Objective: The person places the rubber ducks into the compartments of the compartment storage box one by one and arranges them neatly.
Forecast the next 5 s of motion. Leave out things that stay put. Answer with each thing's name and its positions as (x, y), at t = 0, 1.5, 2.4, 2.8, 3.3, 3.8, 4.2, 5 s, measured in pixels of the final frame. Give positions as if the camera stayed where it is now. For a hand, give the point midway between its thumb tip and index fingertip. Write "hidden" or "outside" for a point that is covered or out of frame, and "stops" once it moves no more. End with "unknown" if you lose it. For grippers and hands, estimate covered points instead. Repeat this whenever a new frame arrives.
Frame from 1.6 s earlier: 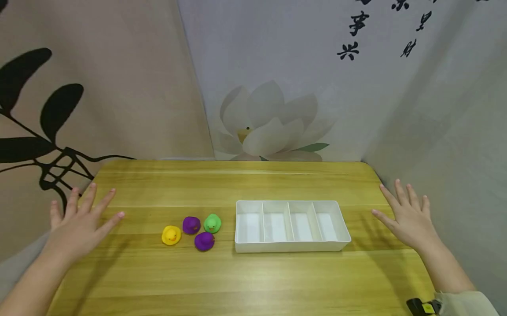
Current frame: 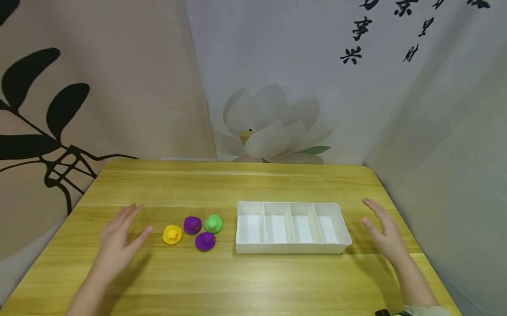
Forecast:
yellow rubber duck: (173, 234) (173, 234) (179, 233) (190, 230) (211, 224) (232, 222) (252, 222) (289, 216)
left hand: (142, 217) (170, 233) (176, 231) (186, 227) (206, 222) (231, 220) (252, 221) (289, 215)
right hand: (357, 210) (339, 220) stops

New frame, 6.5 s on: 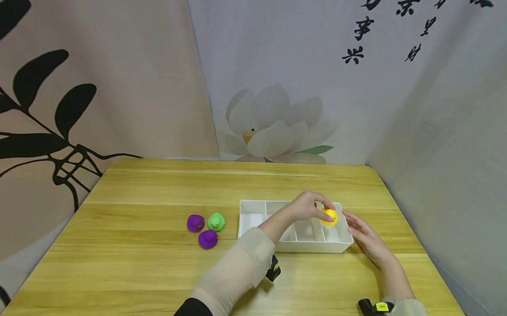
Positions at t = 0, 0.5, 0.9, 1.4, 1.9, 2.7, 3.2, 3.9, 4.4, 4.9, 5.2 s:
left hand: (328, 215) (329, 220) (331, 224) (329, 225) (330, 223) (325, 209) (311, 216) (260, 217) (221, 216) (197, 218) (191, 218)

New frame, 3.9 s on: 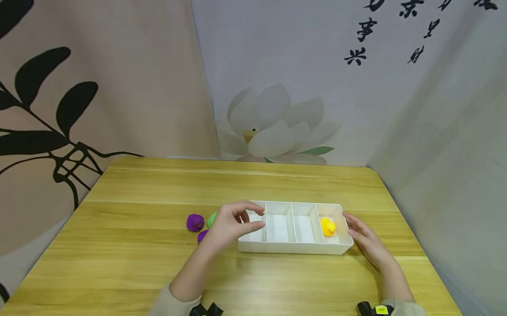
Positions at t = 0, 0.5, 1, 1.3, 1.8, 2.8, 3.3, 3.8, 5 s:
purple rubber duck: (196, 223) (196, 223) (196, 223) (196, 223) (196, 223) (195, 222) (202, 218) (222, 215) (282, 212)
left hand: (260, 218) (221, 216) (197, 218) (190, 218) (191, 220) (191, 220) (197, 216) (218, 213) (278, 210)

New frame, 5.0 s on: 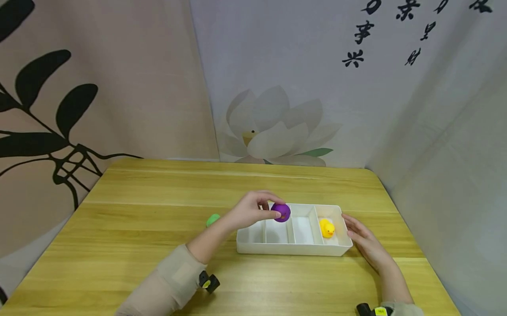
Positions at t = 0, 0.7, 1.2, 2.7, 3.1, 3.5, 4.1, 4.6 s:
purple rubber duck: (281, 212) (302, 217) (304, 221) (302, 228) stops
left hand: (278, 210) (299, 216) (303, 220) (301, 227) (303, 219) (297, 217) (267, 215) (232, 220)

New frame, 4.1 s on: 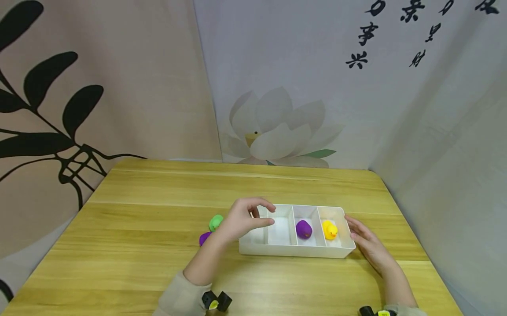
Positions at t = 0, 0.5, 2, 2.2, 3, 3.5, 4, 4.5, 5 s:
purple rubber duck: (207, 240) (207, 240) (210, 242) (211, 241) (214, 238) (219, 231) (231, 224) (249, 220) (267, 218)
left hand: (270, 216) (235, 221) (210, 237) (210, 239) (211, 235) (216, 230) (228, 221) (247, 217) (265, 217)

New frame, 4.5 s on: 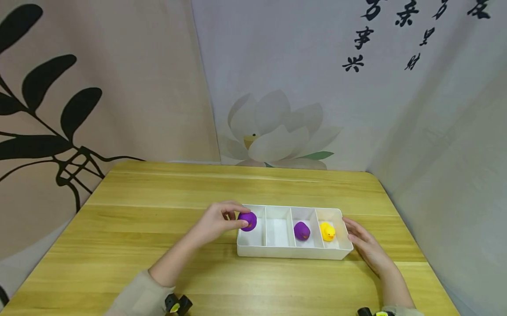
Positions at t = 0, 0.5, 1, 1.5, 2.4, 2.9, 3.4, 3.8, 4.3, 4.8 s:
purple rubber duck: (247, 221) (265, 219) (275, 221) (277, 224) (276, 229) stops
left hand: (245, 218) (263, 218) (274, 219) (276, 224) (276, 228) (275, 229) (276, 222) (270, 216) (246, 210) (228, 214)

